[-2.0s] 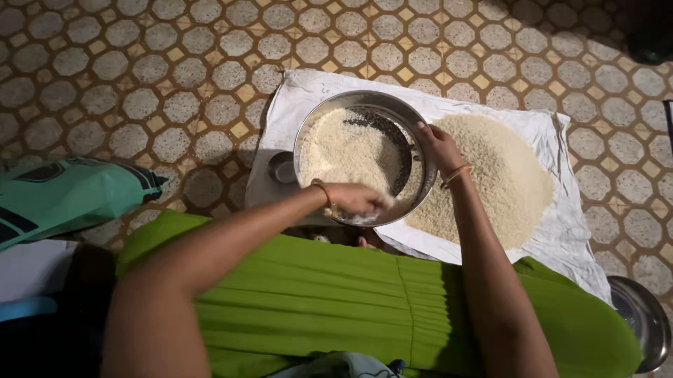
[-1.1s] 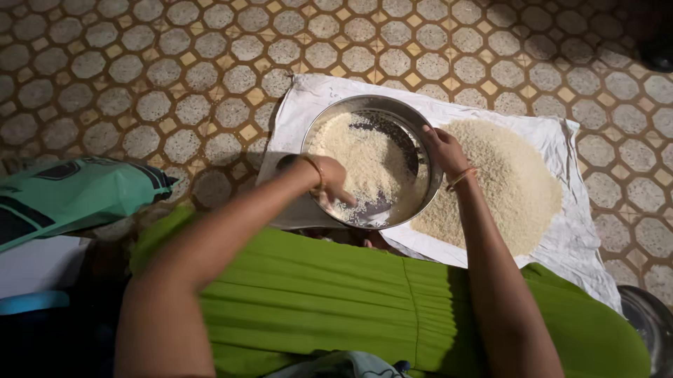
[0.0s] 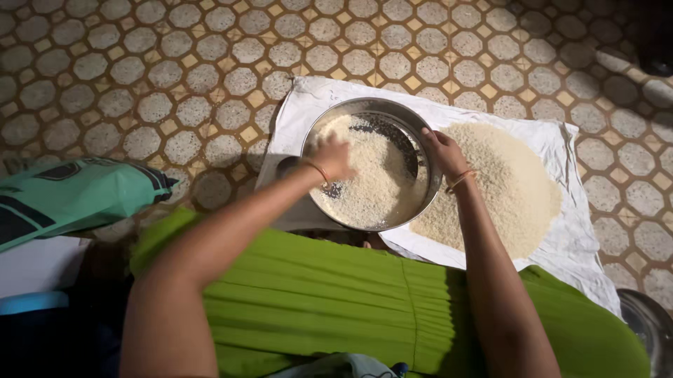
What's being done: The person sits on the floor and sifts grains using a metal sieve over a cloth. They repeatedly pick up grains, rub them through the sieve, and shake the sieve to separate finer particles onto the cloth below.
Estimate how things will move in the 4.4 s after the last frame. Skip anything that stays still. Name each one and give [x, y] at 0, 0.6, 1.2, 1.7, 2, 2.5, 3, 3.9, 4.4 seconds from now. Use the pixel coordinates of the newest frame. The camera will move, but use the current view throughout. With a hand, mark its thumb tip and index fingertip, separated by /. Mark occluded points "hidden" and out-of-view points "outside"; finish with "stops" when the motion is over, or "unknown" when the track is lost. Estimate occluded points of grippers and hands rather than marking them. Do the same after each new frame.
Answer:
left hand: [356, 172]/[346, 141] [371, 178]/[362, 141] [389, 181]/[379, 150] [392, 189]/[382, 163] [366, 173]/[345, 142] [367, 172]/[345, 141] [368, 164]/[342, 134] [375, 148]/[357, 126] [370, 210]/[382, 197]

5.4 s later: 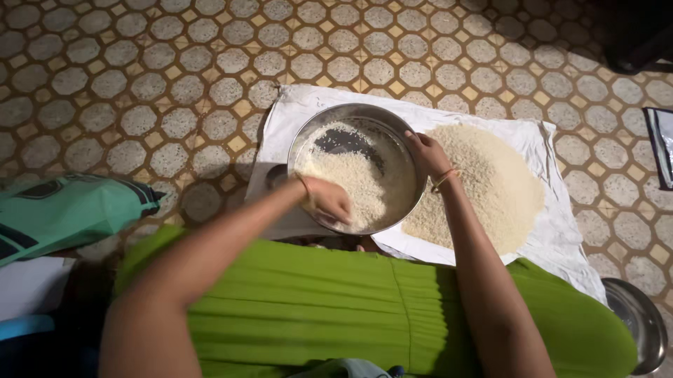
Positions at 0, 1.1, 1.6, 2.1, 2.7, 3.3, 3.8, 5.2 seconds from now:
round metal sieve: [357, 169] [354, 172] [367, 114] [343, 129] [331, 125] [366, 96] [534, 104] [511, 93]
tall steel pot: hidden hidden [353, 185] [353, 185] [353, 185] [353, 185] [355, 170] [347, 174]
left hand: [350, 226]/[331, 226] [334, 133]/[334, 127] [285, 100]/[294, 106] [282, 107]/[286, 111] [268, 109]/[282, 110] [312, 105]/[296, 93] [333, 117]/[332, 131] [351, 226]/[347, 216]
right hand: [407, 133]/[407, 138] [405, 144]/[405, 144] [446, 117]/[427, 123] [431, 123]/[406, 126] [444, 111]/[400, 120] [399, 146]/[388, 149] [535, 147]/[571, 138] [512, 133]/[545, 136]

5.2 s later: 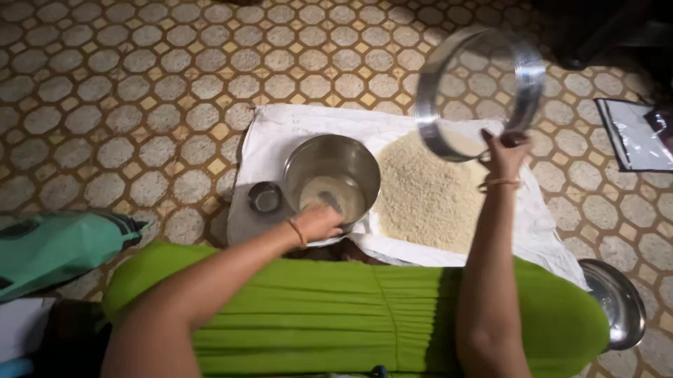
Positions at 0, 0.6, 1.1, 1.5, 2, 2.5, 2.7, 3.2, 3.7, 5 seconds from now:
round metal sieve: [480, 94] [398, 122] [356, 151] [349, 159] [342, 168] [382, 127] [415, 115] [420, 90] [329, 142] [326, 137]
tall steel pot: [331, 183] [326, 200] [320, 166] [324, 151] [317, 148] [286, 165] [280, 168] [328, 180] [331, 190] [331, 190]
left hand: [340, 234]/[336, 224] [340, 157]/[304, 160] [380, 148]/[362, 137] [383, 164]/[373, 150] [377, 164]/[365, 148] [310, 128]/[270, 128] [305, 117]/[281, 120] [347, 223]/[343, 215] [266, 115]/[294, 127] [272, 133]/[278, 136]
right hand: [484, 132]/[515, 133] [421, 146]/[431, 149] [387, 163]/[390, 163] [380, 164]/[378, 166] [374, 170]/[377, 170] [412, 144]/[411, 152] [443, 137]/[438, 144] [460, 120]/[448, 129] [402, 126]/[387, 134] [419, 128]/[391, 136]

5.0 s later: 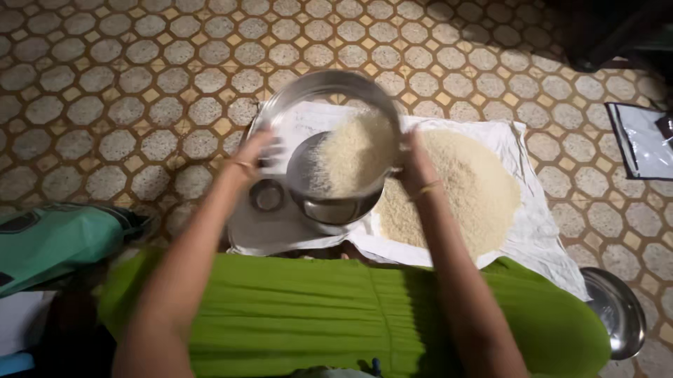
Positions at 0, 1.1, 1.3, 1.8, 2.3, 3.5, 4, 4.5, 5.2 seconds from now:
round metal sieve: [328, 136] [369, 152] [307, 139] [316, 140] [348, 165] [343, 165] stops
left hand: [274, 131]/[280, 134] [322, 160]/[314, 138] [253, 130]/[261, 134] [260, 116]/[267, 125] [300, 163]/[282, 157] [328, 173]/[333, 176] [303, 189]/[303, 191] [299, 186]/[300, 188] [311, 183]/[309, 182]
right hand: [422, 129]/[393, 137] [435, 132]/[417, 130] [401, 129]/[376, 134] [402, 131]/[379, 139] [405, 142]/[398, 149] [391, 136]/[389, 139] [387, 139]/[388, 139] stops

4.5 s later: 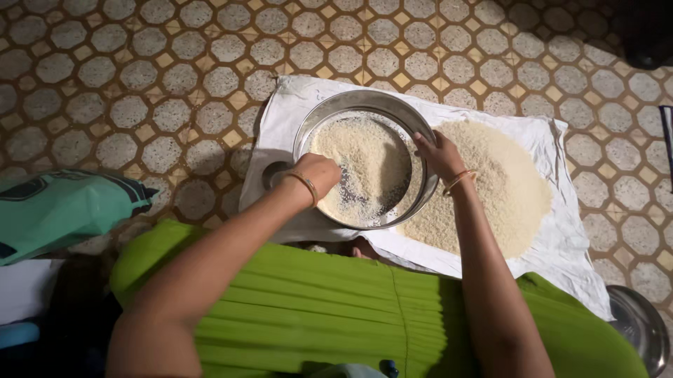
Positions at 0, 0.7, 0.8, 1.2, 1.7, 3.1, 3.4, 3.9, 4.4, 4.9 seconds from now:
left hand: [321, 179]/[322, 180] [336, 178]/[333, 177] [338, 175]/[336, 174] [339, 190]/[338, 187] [341, 187]/[342, 187] [372, 224]/[382, 203] [313, 122]/[303, 124] [318, 135]/[304, 125] [370, 226]/[381, 195] [380, 213]/[385, 174]

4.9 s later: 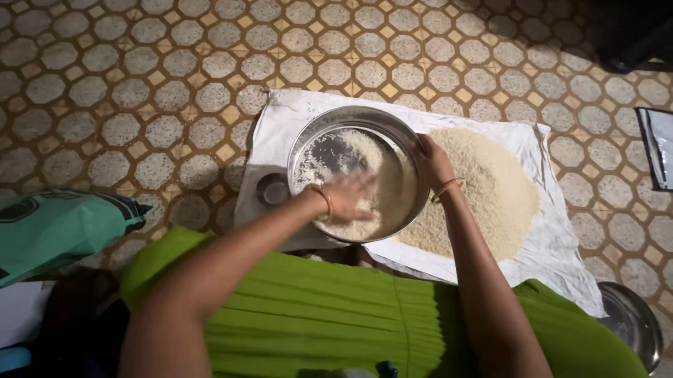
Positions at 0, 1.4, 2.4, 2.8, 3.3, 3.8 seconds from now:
left hand: [374, 219]/[377, 180] [357, 204]/[354, 177] [357, 159]/[355, 159] [312, 139]/[315, 135] [316, 169]/[311, 168] [331, 153]/[331, 156]

